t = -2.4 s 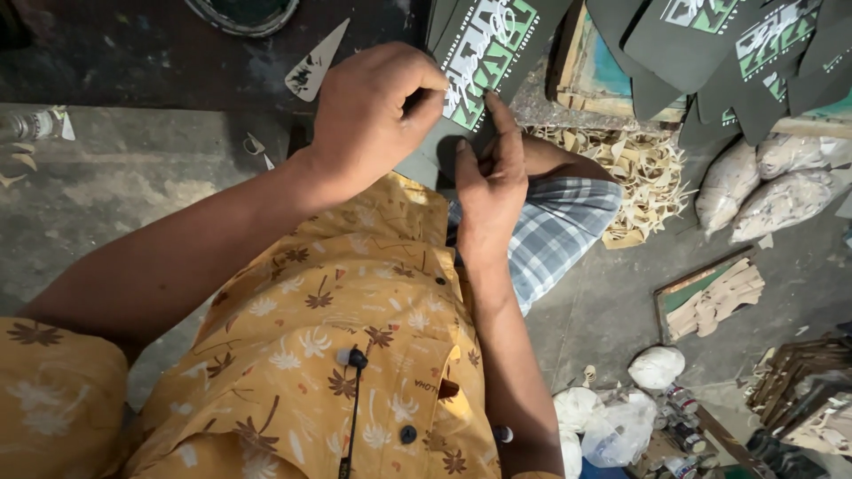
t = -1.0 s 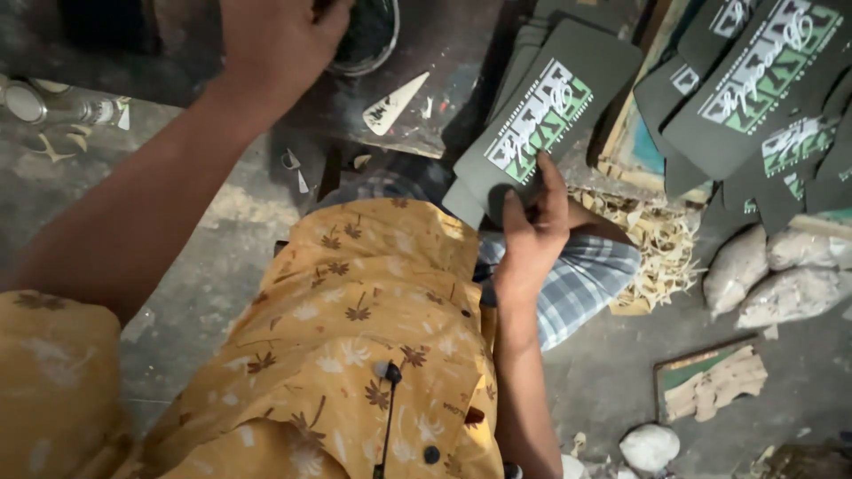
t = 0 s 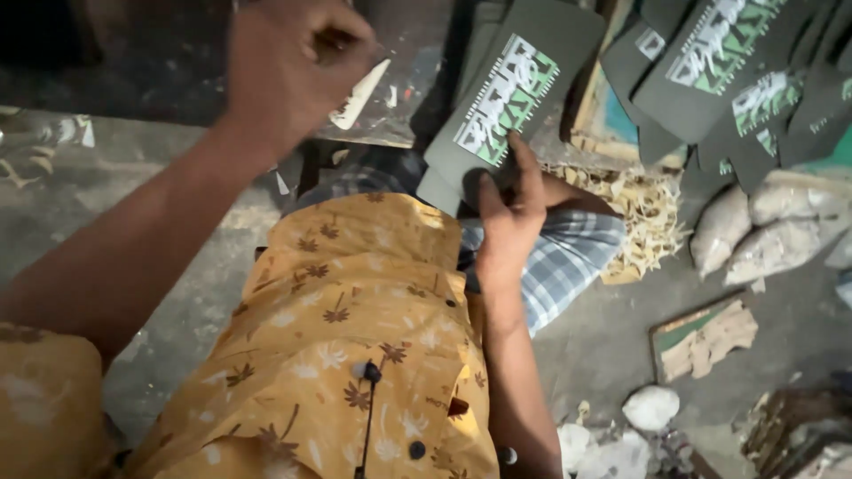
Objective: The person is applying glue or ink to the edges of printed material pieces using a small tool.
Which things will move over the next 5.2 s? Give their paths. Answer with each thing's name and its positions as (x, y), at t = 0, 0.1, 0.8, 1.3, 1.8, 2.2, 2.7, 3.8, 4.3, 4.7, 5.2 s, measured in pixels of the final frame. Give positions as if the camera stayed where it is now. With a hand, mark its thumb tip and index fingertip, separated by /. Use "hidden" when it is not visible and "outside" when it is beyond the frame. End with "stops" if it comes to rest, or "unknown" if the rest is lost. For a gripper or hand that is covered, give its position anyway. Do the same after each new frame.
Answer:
small thin applicator pin: (438, 78) (459, 90) (496, 92) (492, 97) (492, 102) (483, 97) (301, 16) (494, 95) (493, 100) stops
left hand: (368, 48)/(364, 39) (448, 85)/(446, 76) (492, 88)/(483, 85) (487, 94)/(478, 88) (480, 93)/(479, 89) (471, 93)/(467, 89) (285, 20)/(283, 15) (491, 93)/(483, 88) stops

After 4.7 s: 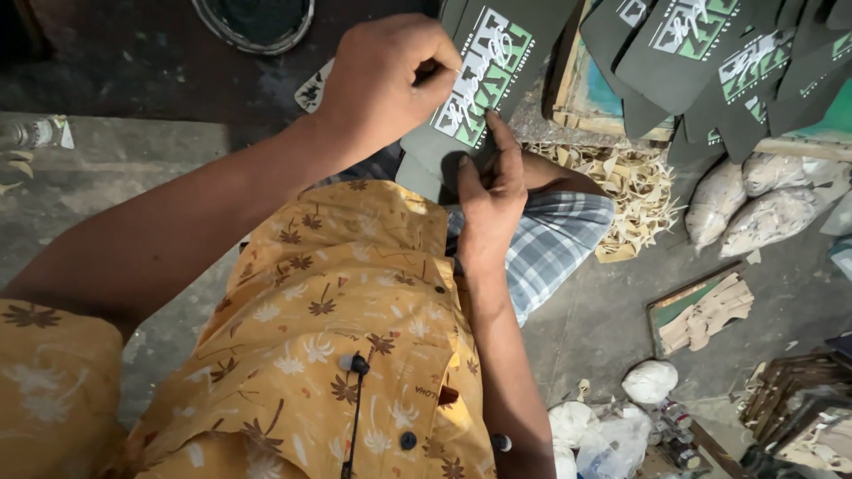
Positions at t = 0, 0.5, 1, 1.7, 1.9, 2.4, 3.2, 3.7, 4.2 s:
small thin applicator pin: (461, 73) (460, 80) (450, 86) (435, 95) (430, 97) (451, 99) (453, 98) (449, 86) (401, 55)
dark green printed piece: (485, 77) (482, 80) (488, 86) (483, 81) (483, 83) (486, 84) (485, 85) (485, 83) (850, 17)
left hand: (454, 69)/(445, 65) (453, 69)/(445, 68) outside (295, 29)/(298, 23) (429, 96)/(415, 88) (440, 98)/(431, 93) (442, 94)/(428, 97) (438, 85)/(428, 86) (389, 52)/(386, 44)
right hand: (461, 167)/(490, 118) (461, 166)/(488, 118) (465, 171)/(493, 124) (464, 168)/(491, 120) (462, 167)/(491, 120) (463, 167)/(492, 117) (463, 168)/(493, 117) (465, 173)/(502, 122) (824, 100)/outside

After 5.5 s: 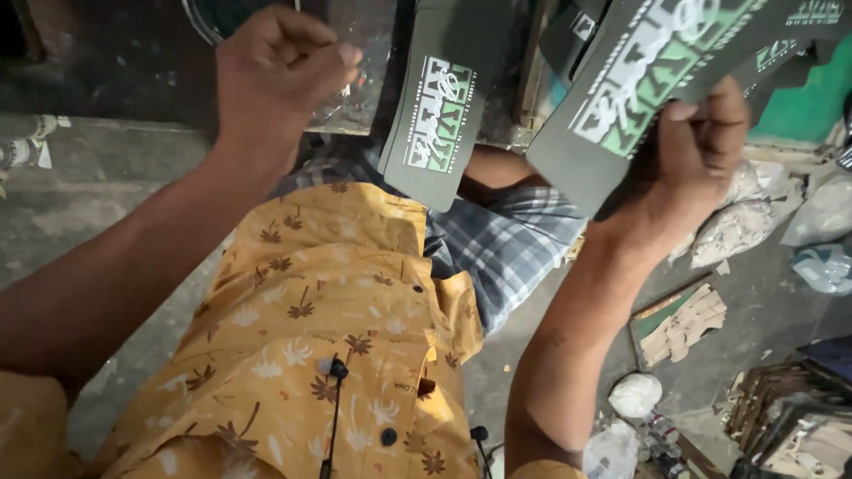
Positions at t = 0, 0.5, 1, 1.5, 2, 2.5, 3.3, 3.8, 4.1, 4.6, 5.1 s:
small thin applicator pin: (362, 57) (383, 93) (413, 74) (428, 67) (426, 67) (428, 67) (419, 74) outside outside outside outside
dark green printed piece: (652, 73) outside stops
dark green printed piece: (439, 114) (441, 95) (438, 79) (448, 68) (447, 69) (447, 67) (441, 72) (433, 82) stops
left hand: (346, 57)/(328, 49) (372, 90)/(360, 84) (408, 76)/(398, 68) (425, 66)/(413, 60) (420, 68)/(409, 65) (423, 68)/(413, 63) (415, 71)/(403, 62) outside unknown
right hand: (681, 104)/(713, 75) (451, 131)/(465, 93) (433, 130)/(454, 85) (444, 124)/(466, 82) (444, 124)/(467, 82) (443, 123)/(467, 80) (443, 128)/(464, 85) (448, 137)/(473, 93) stops

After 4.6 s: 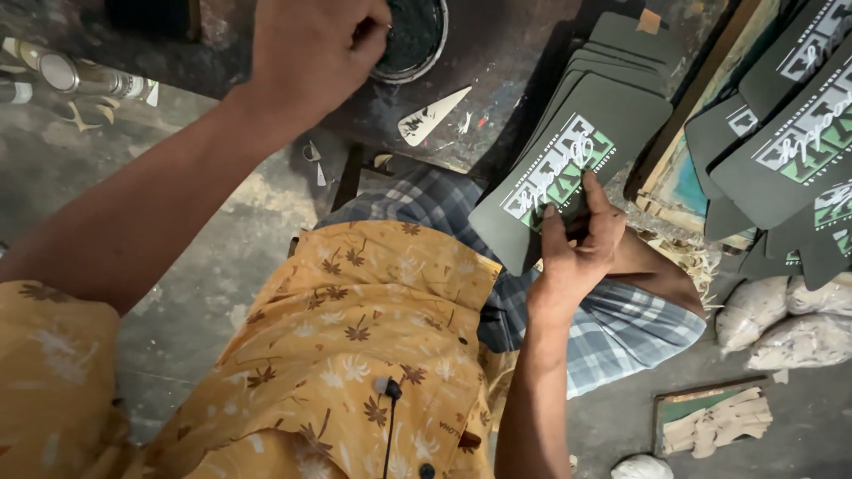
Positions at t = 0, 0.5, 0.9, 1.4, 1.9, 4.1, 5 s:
small thin applicator pin: (390, 28) (399, 19) (560, 134) (576, 135) (566, 115) (388, 11) (488, 110)
dark green printed piece: (558, 174) (557, 173) (553, 165) (557, 161) (555, 161) (559, 174) (562, 157)
left hand: (370, 34)/(372, 29) (385, 25)/(384, 22) (551, 123)/(542, 120) (563, 124)/(559, 126) (556, 111)/(548, 114) (375, 16)/(372, 5) (394, 26)/(376, 28)

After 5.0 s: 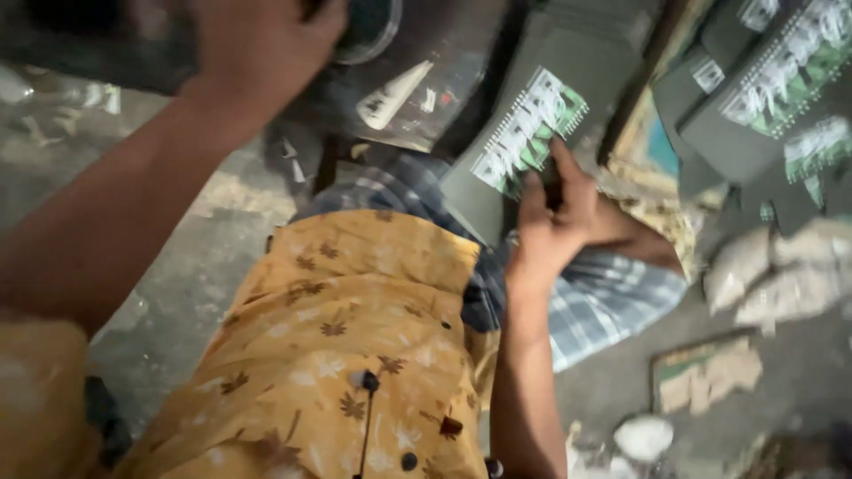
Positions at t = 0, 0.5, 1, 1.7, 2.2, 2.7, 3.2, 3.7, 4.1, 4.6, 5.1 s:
small thin applicator pin: (447, 89) (510, 143) (507, 150) (511, 145) (510, 144) (509, 151) (454, 117) (509, 148) stops
dark green printed piece: (530, 133) (545, 122) (548, 122) (549, 121) (548, 122) (548, 122) (546, 121) (551, 121) stops
left hand: (343, 8)/(324, 10) (507, 139)/(494, 138) (504, 148)/(490, 149) (506, 138)/(493, 141) (507, 139)/(494, 142) (504, 139)/(491, 143) (445, 111)/(440, 110) (505, 144)/(492, 144) stops
right hand: (531, 182)/(558, 145) (537, 169)/(567, 144) (515, 185)/(556, 140) stops

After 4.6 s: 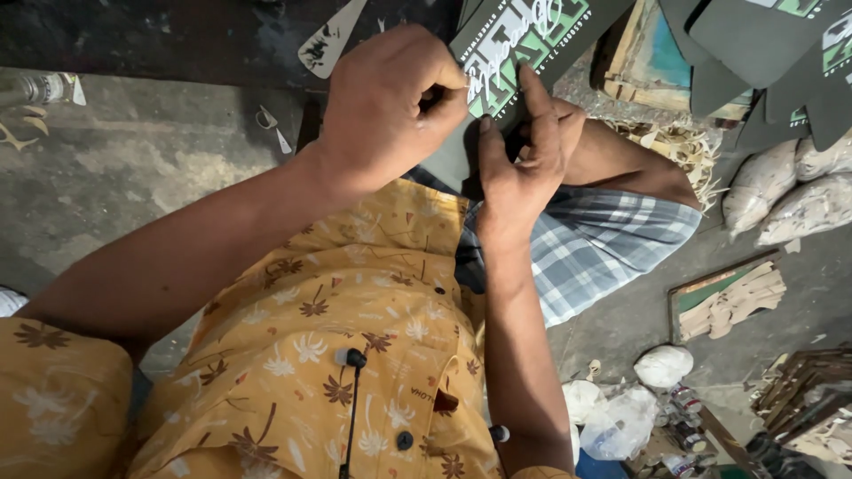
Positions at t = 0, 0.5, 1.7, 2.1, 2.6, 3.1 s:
small thin applicator pin: (469, 89) (468, 84) hidden (474, 70) stops

